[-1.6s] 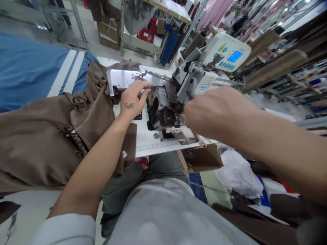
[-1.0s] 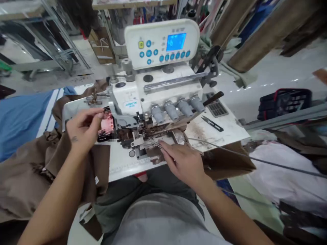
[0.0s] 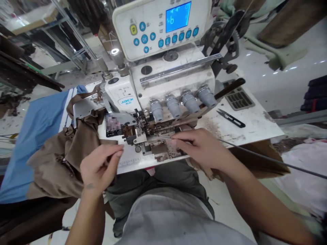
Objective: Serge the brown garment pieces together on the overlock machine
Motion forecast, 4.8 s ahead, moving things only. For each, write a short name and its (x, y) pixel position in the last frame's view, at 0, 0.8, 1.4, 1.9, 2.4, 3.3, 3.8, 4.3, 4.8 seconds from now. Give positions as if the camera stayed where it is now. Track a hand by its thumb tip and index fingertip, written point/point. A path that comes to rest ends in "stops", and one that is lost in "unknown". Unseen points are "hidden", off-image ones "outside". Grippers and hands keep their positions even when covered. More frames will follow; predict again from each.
metal tweezers: (173, 139) (188, 140) (167, 145) (168, 145) (159, 134) (159, 133) (158, 133) (159, 133) (162, 132)
left hand: (121, 153)/(124, 148) (160, 149)/(159, 150) (155, 148)/(155, 149) (151, 157)/(148, 143) (133, 156)/(135, 153) stops
right hand: (172, 140)/(171, 148) (190, 145)/(184, 147) (172, 149)/(166, 150) (172, 148)/(171, 158) (162, 136)/(165, 147) (161, 136)/(165, 147) (161, 136)/(165, 147) (161, 135)/(165, 145) (164, 136)/(165, 144)

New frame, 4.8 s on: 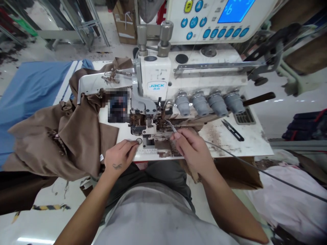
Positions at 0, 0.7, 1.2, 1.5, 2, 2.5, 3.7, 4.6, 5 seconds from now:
metal tweezers: (173, 129) (171, 128) (181, 134) (196, 139) (209, 151) (206, 145) (181, 143) (186, 159) (179, 161)
left hand: (136, 146)/(137, 144) (136, 146)/(137, 144) (135, 147)/(137, 144) (147, 157)/(150, 152) (191, 138)/(196, 135) (188, 166)/(194, 159) (155, 157)/(157, 150) (145, 177)/(153, 172) (130, 126)/(132, 120)
right hand: (176, 132)/(172, 141) (173, 131)/(171, 140) (182, 139)/(180, 147) (197, 145)/(193, 154) (212, 157)/(207, 168) (205, 153)/(200, 149) (181, 145)/(175, 143) (190, 163)/(184, 167) (184, 168)/(179, 169)

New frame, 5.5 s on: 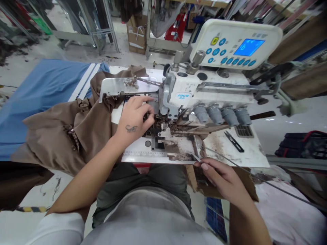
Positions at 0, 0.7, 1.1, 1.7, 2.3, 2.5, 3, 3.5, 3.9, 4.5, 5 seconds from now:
metal tweezers: (197, 160) (195, 157) (195, 158) (195, 158) (196, 158) (196, 158) (229, 138) (219, 146) (211, 152) (198, 163) (188, 138)
left hand: (152, 113)/(154, 115) (156, 120)/(160, 116) (159, 110)/(160, 113) (162, 119)/(163, 118) (142, 111)/(148, 108) (161, 119)/(161, 117) (160, 115)/(160, 117) (162, 116)/(161, 118) (151, 115)/(154, 115) (156, 117)/(157, 118) (155, 120)/(153, 119)
right hand: (201, 165)/(195, 165) (198, 162)/(192, 163) (196, 162)/(192, 163) (196, 162)/(192, 163) (197, 162)/(192, 163) (198, 162)/(192, 163) (249, 126)/(251, 130) (241, 106)/(247, 121) (242, 111)/(246, 120) (196, 162)/(194, 159) (188, 137)/(188, 137)

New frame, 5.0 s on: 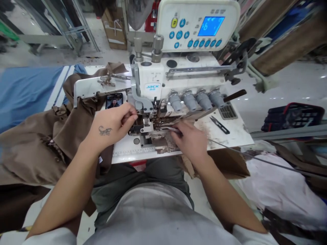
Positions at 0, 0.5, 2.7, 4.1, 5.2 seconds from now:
metal tweezers: (173, 129) (180, 136) (183, 153) (154, 156) (175, 175)
presser foot arm: (115, 78) (115, 78) (115, 78) (115, 78) (122, 83)
left hand: (134, 117)/(133, 117) (134, 114)/(134, 114) (90, 114)/(100, 109) (122, 111)/(119, 115) (113, 90)/(119, 87)
right hand: (172, 129)/(173, 128) (176, 144)/(175, 136) (161, 153)/(152, 157) (138, 155)/(134, 162) (164, 176)/(153, 167)

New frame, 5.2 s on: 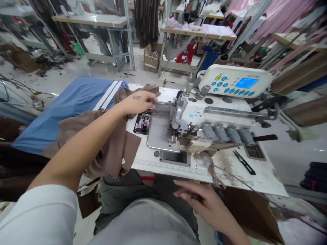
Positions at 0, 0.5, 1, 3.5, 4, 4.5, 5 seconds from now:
brown garment: (100, 140) (100, 140) (100, 140) (100, 140) (100, 140) (100, 140) (89, 138)
metal tweezers: (195, 197) (178, 152) (174, 150) (319, 185) (287, 83) hidden hidden
presser foot arm: (163, 103) (173, 121) (173, 119) (173, 122) stops
left hand: (155, 107)/(159, 106) (179, 92)/(178, 98) (178, 93)/(172, 101) (181, 80)/(177, 84) unknown
right hand: (183, 194)/(174, 182) (172, 147)/(169, 145) (170, 141)/(170, 142) (309, 176)/(295, 164) (304, 59)/(284, 79) (319, 121)/(315, 117) (183, 190)/(179, 182)

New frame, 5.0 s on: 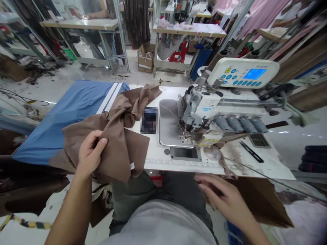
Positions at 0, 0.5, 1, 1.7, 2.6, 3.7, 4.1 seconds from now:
brown garment: (110, 140) (110, 150) (117, 146) (125, 165) (151, 190) (138, 165) (152, 172)
left hand: (107, 137)/(108, 137) (111, 163)/(116, 163) unknown
right hand: (201, 185)/(195, 178) (126, 161)/(127, 161) (144, 170)/(147, 170) (169, 186)/(165, 189) (187, 193)/(189, 197) (159, 171)/(166, 177) (172, 159)/(179, 168)

